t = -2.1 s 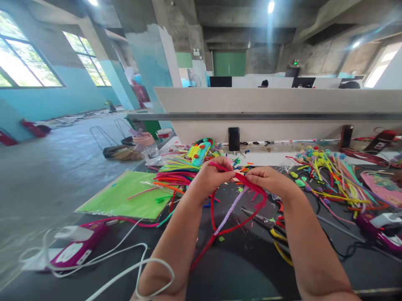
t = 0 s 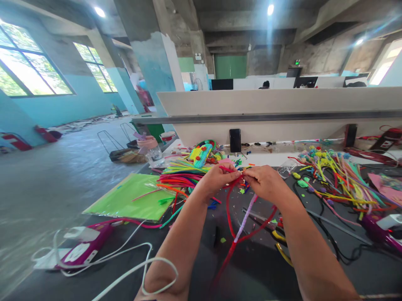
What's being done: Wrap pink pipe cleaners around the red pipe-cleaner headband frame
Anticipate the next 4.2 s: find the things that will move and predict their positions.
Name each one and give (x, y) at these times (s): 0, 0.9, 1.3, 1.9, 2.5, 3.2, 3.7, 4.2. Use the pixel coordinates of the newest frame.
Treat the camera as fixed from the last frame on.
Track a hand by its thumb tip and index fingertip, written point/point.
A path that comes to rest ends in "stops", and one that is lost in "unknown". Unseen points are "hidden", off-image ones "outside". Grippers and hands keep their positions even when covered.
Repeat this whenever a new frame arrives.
red pipe-cleaner frame with lilac center strip: (245, 217) (249, 209) (248, 214) (255, 214) (253, 217) (252, 213) (248, 213) (260, 222)
left hand: (244, 174)/(238, 177) (248, 175)/(252, 170) (247, 174)/(245, 179) (246, 183)/(252, 171) (250, 176)/(249, 180) (246, 173)/(248, 172) (247, 177)/(251, 173) (252, 179)/(247, 187)
right hand: (247, 178)/(247, 183) (253, 170)/(251, 174) (251, 173)/(250, 179) (258, 172)/(257, 178) (255, 175)/(255, 183) (258, 171)/(259, 178) (254, 172)/(253, 177) (253, 176)/(251, 181)

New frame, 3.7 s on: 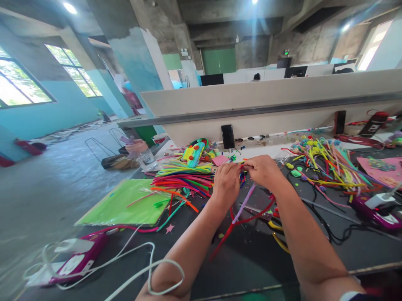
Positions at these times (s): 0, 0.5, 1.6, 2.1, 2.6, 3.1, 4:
red pipe-cleaner frame with lilac center strip: (242, 207) (253, 215) (258, 217) (248, 209) (238, 190) (228, 191) (235, 198)
left hand: (239, 172)/(242, 167) (242, 174)/(239, 182) (262, 202)/(252, 192) (248, 192)/(242, 195) (222, 178)/(222, 173) (219, 165)/(219, 168) (226, 184)/(224, 179)
right hand: (245, 167)/(245, 171) (244, 171)/(243, 175) (246, 166)/(243, 171) (257, 148)/(252, 147) (249, 157)/(247, 154) (250, 154)/(244, 155) (247, 176)/(245, 165)

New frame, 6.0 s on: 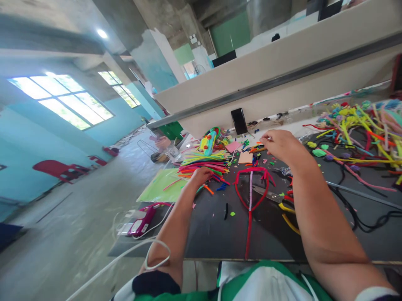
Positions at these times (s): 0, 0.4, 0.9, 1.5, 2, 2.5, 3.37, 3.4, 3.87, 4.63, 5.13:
red pipe-cleaner frame with lilac center strip: (251, 196) (251, 196) (251, 196) (251, 196) (250, 197) (248, 197) (252, 195) (252, 195) (244, 196) (245, 190) (248, 193)
pink pipe cleaners: hidden (205, 144) (236, 149) (250, 139) (263, 137) (278, 143) (272, 154) (272, 154) (261, 152) (237, 166) (237, 167)
left hand: (213, 174)/(214, 174) (207, 143)/(213, 136) (219, 137)/(223, 134) (240, 155)/(241, 156) (250, 177)/(246, 182) (251, 180)/(251, 184) (249, 179)/(249, 179) (248, 178)/(249, 179) (232, 177)/(234, 176) (233, 166)/(232, 162) (239, 172)/(235, 160)
right hand: (262, 140)/(262, 144) (252, 143)/(249, 144) (239, 155)/(234, 148) (246, 135)/(244, 132) (259, 131)/(259, 137) (272, 131)/(276, 140) (272, 153)/(270, 157) (271, 154)/(270, 158) (266, 136)/(264, 138) (238, 166)/(236, 165) (239, 168)/(239, 168)

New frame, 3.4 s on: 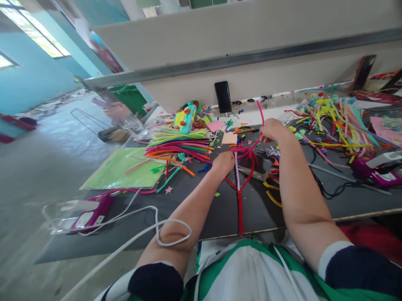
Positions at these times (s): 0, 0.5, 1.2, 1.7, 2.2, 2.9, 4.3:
red pipe-cleaner frame with lilac center strip: (237, 176) (229, 176) (231, 170) (234, 173) (235, 175) stops
pink pipe cleaners: (261, 134) (250, 131) (223, 145) (223, 147) (234, 141) (237, 137) (235, 139)
left hand: (233, 159)/(234, 160) (217, 157)/(219, 157) (219, 146)/(218, 141) (225, 153)/(220, 139) unknown
right hand: (260, 134)/(259, 138) (258, 114)/(256, 116) (225, 145)/(221, 145) (225, 148)/(224, 148) (233, 131)/(235, 136) (239, 126)/(238, 128) (233, 129)/(233, 133)

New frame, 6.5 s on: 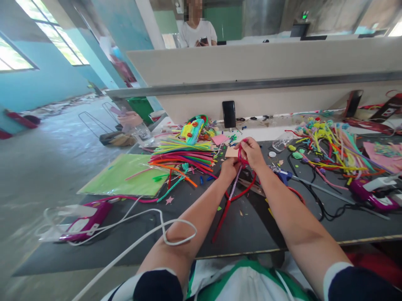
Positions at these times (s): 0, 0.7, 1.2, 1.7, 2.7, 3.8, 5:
red pipe-cleaner frame with lilac center strip: (235, 186) (234, 188) (232, 189) (232, 189) (233, 190) (234, 184) (252, 190)
pink pipe cleaners: (241, 153) (245, 152) (241, 155) (240, 153) (241, 157) (237, 156) (262, 153)
left hand: (240, 163)/(241, 163) (242, 166)/(243, 159) (242, 165)/(241, 168) (242, 164)/(241, 166) (239, 165)/(239, 164) (231, 153)/(233, 161) (228, 155)/(254, 160)
right hand: (242, 141)/(242, 145) (248, 140)/(246, 141) (238, 145)/(236, 146) (239, 145)/(237, 142) (242, 162)/(240, 160) (245, 156)/(245, 156) (274, 157)/(274, 155)

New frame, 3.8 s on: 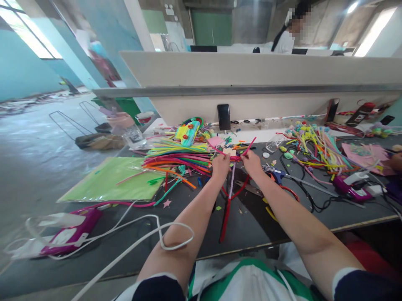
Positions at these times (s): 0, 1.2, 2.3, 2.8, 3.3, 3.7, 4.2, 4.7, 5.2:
red pipe-cleaner frame with lilac center strip: (232, 184) (253, 186) (243, 196) (245, 195) (245, 195) (244, 196) (245, 197) (239, 196) (237, 190)
pink pipe cleaners: (234, 157) (260, 152) (248, 164) (252, 165) (256, 165) (254, 165) (254, 165) (249, 164) (245, 165)
left hand: (229, 153)/(230, 162) (232, 154)/(254, 159) (252, 168)/(252, 170) (252, 170)/(250, 173) (256, 170)/(252, 173) (254, 168)/(249, 170) (255, 169)/(252, 171) (253, 170)/(250, 169) (232, 164)/(233, 158)
right hand: (242, 156)/(241, 157) (271, 156)/(271, 154) (255, 173)/(255, 174) (255, 175)/(256, 176) (258, 172)/(258, 175) (256, 173)/(257, 175) (256, 169)/(257, 170) (255, 166)/(251, 167) (251, 167)/(248, 169)

